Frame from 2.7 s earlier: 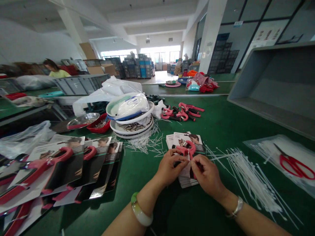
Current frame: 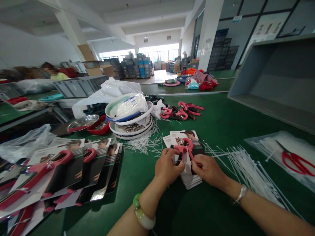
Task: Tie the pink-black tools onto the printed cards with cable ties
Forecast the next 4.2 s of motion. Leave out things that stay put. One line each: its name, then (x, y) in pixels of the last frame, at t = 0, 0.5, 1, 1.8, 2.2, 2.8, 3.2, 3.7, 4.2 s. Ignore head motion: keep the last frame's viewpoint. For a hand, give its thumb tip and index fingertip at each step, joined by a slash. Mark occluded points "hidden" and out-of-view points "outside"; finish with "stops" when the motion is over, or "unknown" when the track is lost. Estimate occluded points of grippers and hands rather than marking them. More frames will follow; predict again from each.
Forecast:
printed card: (188, 149) (191, 153) (194, 154) (191, 154) (191, 153) (192, 153) (189, 154) (190, 155) (191, 156)
red scissors: (293, 159) (293, 159) (257, 159) (211, 158) (203, 153) (204, 159) (208, 164) (197, 156) (197, 158)
white cable tie: (187, 163) (192, 166) (192, 166) (192, 166) (192, 166) (192, 166) (192, 166) (183, 161) (180, 162)
left hand: (180, 162)/(179, 155) (181, 162)/(182, 158) (189, 158)/(186, 160) (185, 156)/(185, 160) (185, 155)/(184, 160) (185, 155)/(185, 161) (167, 148)/(166, 146) (181, 159)/(177, 161) (178, 155)/(176, 157)
right hand: (192, 161)/(197, 169) (235, 146)/(240, 151) unknown

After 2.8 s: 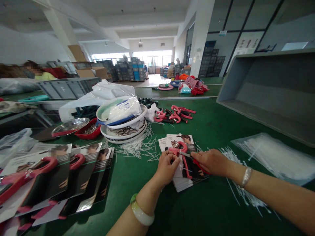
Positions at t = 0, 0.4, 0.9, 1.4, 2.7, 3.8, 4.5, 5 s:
pink-black clipper tool: (181, 153) (178, 155) (178, 154) (177, 154) (36, 169) stops
printed card: (185, 156) (182, 157) (183, 157) (184, 159) (45, 176) stops
red scissors: (196, 161) (198, 165) (188, 158) (188, 160) (276, 159) stops
printed card: hidden hidden hidden hidden (182, 157) (180, 158) (174, 151) (180, 155)
white cable tie: (185, 169) (185, 169) (176, 164) (173, 165) hidden hidden hidden hidden
white cable tie: hidden hidden hidden hidden hidden (201, 151) (197, 151) (196, 162)
left hand: (178, 158)/(178, 164) (161, 152)/(159, 149) (174, 162)/(170, 164) (171, 158)/(169, 161) (108, 170)/(107, 163) (177, 165)/(172, 151) (181, 164)/(171, 145) (185, 161)/(176, 150)
right hand: (199, 160)/(192, 156) (199, 174)/(195, 164) (191, 170)/(187, 162) (190, 171)/(186, 165) (206, 149)/(207, 152) (204, 146)/(208, 149) (204, 149)/(206, 151) (189, 158)/(190, 162)

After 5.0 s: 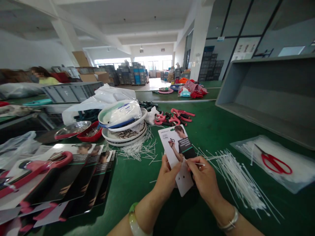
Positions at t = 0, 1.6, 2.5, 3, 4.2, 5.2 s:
printed card: (179, 157) (171, 154) (152, 155) (174, 156) (179, 162) (180, 160)
white cable tie: (194, 164) hidden (165, 151) hidden hidden hidden
white cable tie: hidden hidden hidden hidden (203, 159) (195, 165)
left hand: (183, 163)/(175, 152) (166, 156)/(170, 153) (159, 155)/(157, 152) (166, 157)/(166, 150) (172, 165)/(168, 152) (169, 168)/(171, 155)
right hand: (187, 160)/(188, 164) (177, 146)/(174, 148) (171, 154)/(161, 150) unknown

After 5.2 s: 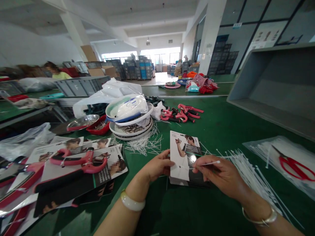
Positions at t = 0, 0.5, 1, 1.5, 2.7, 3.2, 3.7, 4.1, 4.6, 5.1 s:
printed card: (187, 157) (187, 158) (190, 158) (197, 166) (193, 149) (191, 146) (189, 147) (187, 146) (189, 155) (186, 152)
white cable tie: (205, 165) (204, 167) (204, 164) hidden (190, 155) (196, 160) (197, 160) (195, 161) (184, 162) (166, 150)
left hand: (175, 165)/(178, 152) (175, 163)/(177, 151) (177, 163)/(178, 151) (187, 176)/(189, 168) (182, 148)/(183, 152) (199, 157)/(195, 161) (198, 158)/(195, 160) (196, 153)/(191, 157) (186, 164)/(184, 157) (167, 146)/(167, 149)
right hand: (199, 168)/(196, 167) (200, 168)/(196, 168) (200, 166)/(195, 167) (198, 175)/(192, 178) (202, 164)/(197, 153) (204, 162)/(199, 156) (205, 163)/(199, 158) (200, 165)/(197, 159) (195, 169)/(186, 160) (186, 171)/(184, 161)

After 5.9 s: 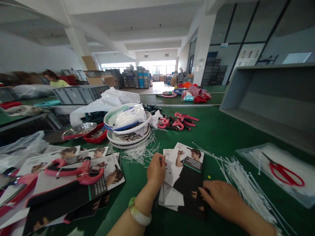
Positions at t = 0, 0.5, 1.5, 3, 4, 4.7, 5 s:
printed card: (187, 170) (179, 165) (179, 165) (190, 165) stops
pink-black clipper tool: (186, 118) (184, 117) (197, 131) (184, 167) stops
left hand: (164, 156)/(164, 159) (171, 165)/(167, 155) (170, 165)/(168, 156) (187, 156)/(186, 156) (181, 160)/(187, 161) (185, 159)/(188, 161) (184, 166)/(184, 161)
right hand: (202, 187)/(205, 194) (180, 126)/(180, 124) (197, 125)/(198, 127) (188, 170)/(183, 171) (184, 161)/(184, 168) (188, 163)/(184, 164) (186, 162)/(182, 162)

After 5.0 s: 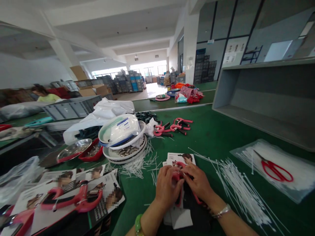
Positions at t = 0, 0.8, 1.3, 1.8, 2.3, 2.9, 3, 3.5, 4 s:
white cable tie: hidden (161, 182) (171, 188) (174, 187) (176, 187) (175, 187) (175, 187) (176, 189) (179, 189)
left hand: (181, 178)/(181, 172) (163, 184)/(159, 177) (169, 187)/(171, 185) (171, 188)/(175, 186) (170, 188)/(176, 186) (169, 188)/(176, 185) (170, 189)/(176, 185) (172, 189)/(177, 187) (177, 189)/(179, 189)
right hand: (182, 173)/(179, 173) (188, 201)/(186, 198) (182, 192)/(180, 192) (179, 187)/(176, 177) (180, 188)/(176, 176) (180, 188)/(176, 177) (180, 188)/(176, 178) (178, 188)/(173, 177) (181, 191)/(176, 187)

